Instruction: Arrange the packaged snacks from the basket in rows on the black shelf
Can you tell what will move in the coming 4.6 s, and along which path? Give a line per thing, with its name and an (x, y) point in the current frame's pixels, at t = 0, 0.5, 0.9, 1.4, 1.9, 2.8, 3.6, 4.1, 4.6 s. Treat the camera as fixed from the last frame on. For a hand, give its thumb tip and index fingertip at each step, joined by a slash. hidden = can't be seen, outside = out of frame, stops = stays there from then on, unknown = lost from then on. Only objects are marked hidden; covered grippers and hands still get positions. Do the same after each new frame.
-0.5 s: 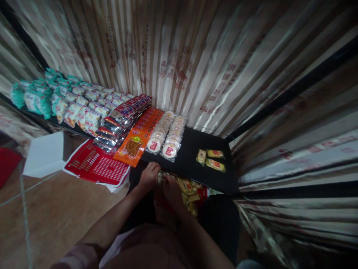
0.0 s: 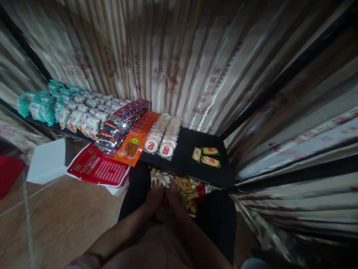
round rice cracker packet with red label: hidden (166, 185) (172, 185) (164, 179) (161, 184) (157, 169) (150, 150) (150, 149) (152, 146)
left hand: (159, 192)/(163, 186) (161, 191)/(164, 190) (175, 201)/(175, 186) (162, 183)/(162, 177) (159, 186)/(164, 181) (152, 165)/(150, 156) (151, 156)/(149, 149) (151, 154)/(149, 148) (153, 151)/(151, 146)
right hand: (166, 183)/(165, 176) (172, 185)/(171, 185) (175, 186)/(176, 179) (174, 180)/(175, 174) (164, 187)/(159, 174) (159, 165)/(161, 167) (154, 153)/(155, 149) (163, 157)/(163, 150) (168, 158)/(166, 152)

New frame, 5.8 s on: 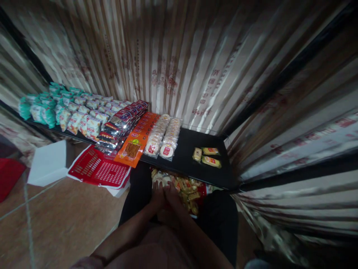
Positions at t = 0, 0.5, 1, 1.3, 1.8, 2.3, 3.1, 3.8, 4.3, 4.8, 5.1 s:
round rice cracker packet with red label: hidden (166, 184) (165, 186) (165, 188) (165, 186) (167, 175) (168, 156) (168, 153) stops
left hand: (165, 192)/(162, 183) (163, 191)/(163, 182) (161, 188)/(164, 179) (164, 187)/(167, 181) (164, 176)/(165, 179) (164, 171)/(162, 167) (162, 161)/(162, 152) (163, 156)/(163, 150) (163, 175)/(167, 172) (165, 186)/(165, 178) (166, 185)/(168, 180)
right hand: (166, 186)/(164, 182) (165, 185)/(163, 186) (171, 186)/(168, 180) (170, 188)/(164, 176) (169, 189)/(167, 177) (169, 176)/(169, 174) (171, 158)/(171, 160) (171, 155)/(174, 155) (174, 170)/(172, 169) (171, 189)/(168, 182) (171, 184)/(168, 186)

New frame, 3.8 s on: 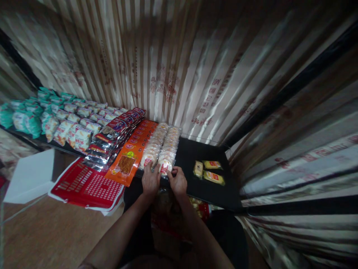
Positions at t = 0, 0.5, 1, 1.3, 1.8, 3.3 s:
round rice cracker packet with red label: hidden hidden (163, 201) (166, 207) (170, 209) (147, 167)
left hand: (160, 172)/(159, 165) (160, 195)/(165, 191) (161, 206)/(162, 195) (163, 206)/(165, 198) (160, 210)/(161, 202) (148, 172)/(145, 163)
right hand: (169, 170)/(172, 169) (173, 190)/(170, 187) (169, 209)/(165, 200) (169, 205)/(166, 206) unknown

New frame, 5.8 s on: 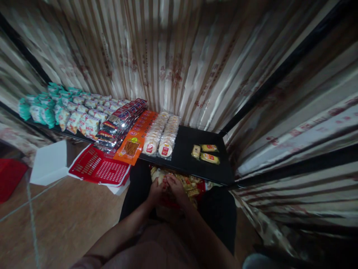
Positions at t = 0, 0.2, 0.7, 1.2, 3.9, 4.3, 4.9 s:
round rice cracker packet with red label: (163, 180) (162, 182) (164, 174) (165, 155) (166, 150) stops
round rice cracker packet with red label: hidden hidden hidden hidden (162, 178) (164, 181) (165, 170)
left hand: (165, 183)/(165, 180) (163, 182)/(164, 179) (163, 174)/(162, 169) (162, 163)/(164, 154) (164, 181)/(163, 178) unknown
right hand: (168, 176)/(164, 178) (168, 179)/(167, 177) (168, 175)/(169, 174) (168, 156)/(169, 157) (166, 178)/(162, 177) (168, 178)/(164, 175) (169, 170)/(170, 169)

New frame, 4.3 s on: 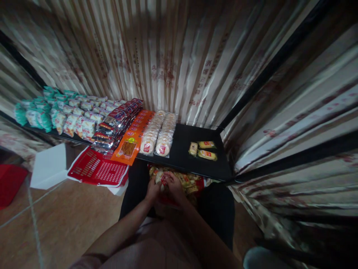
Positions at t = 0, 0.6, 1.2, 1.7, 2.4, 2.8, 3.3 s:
round rice cracker packet with red label: (162, 179) (162, 168) (163, 156) (162, 151) stops
right hand: (166, 177)/(162, 173) (165, 168)/(167, 167) (166, 157)/(167, 155) (166, 153)/(167, 150) (171, 165)/(167, 155) (167, 171)/(163, 156) (166, 172)/(163, 156)

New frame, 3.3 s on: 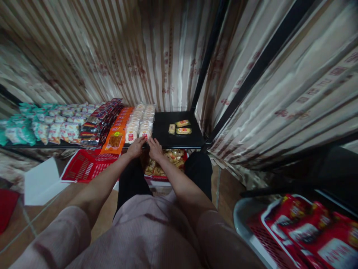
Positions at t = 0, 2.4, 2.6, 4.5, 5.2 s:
left hand: (140, 147)/(147, 140) (157, 156)/(156, 155) (159, 161)/(157, 158) (154, 150)/(154, 149) (148, 154)/(148, 151)
right hand: (152, 151)/(147, 139) (161, 154)/(162, 153) (161, 157)/(161, 155) (152, 151)/(151, 151) (154, 150)/(153, 150)

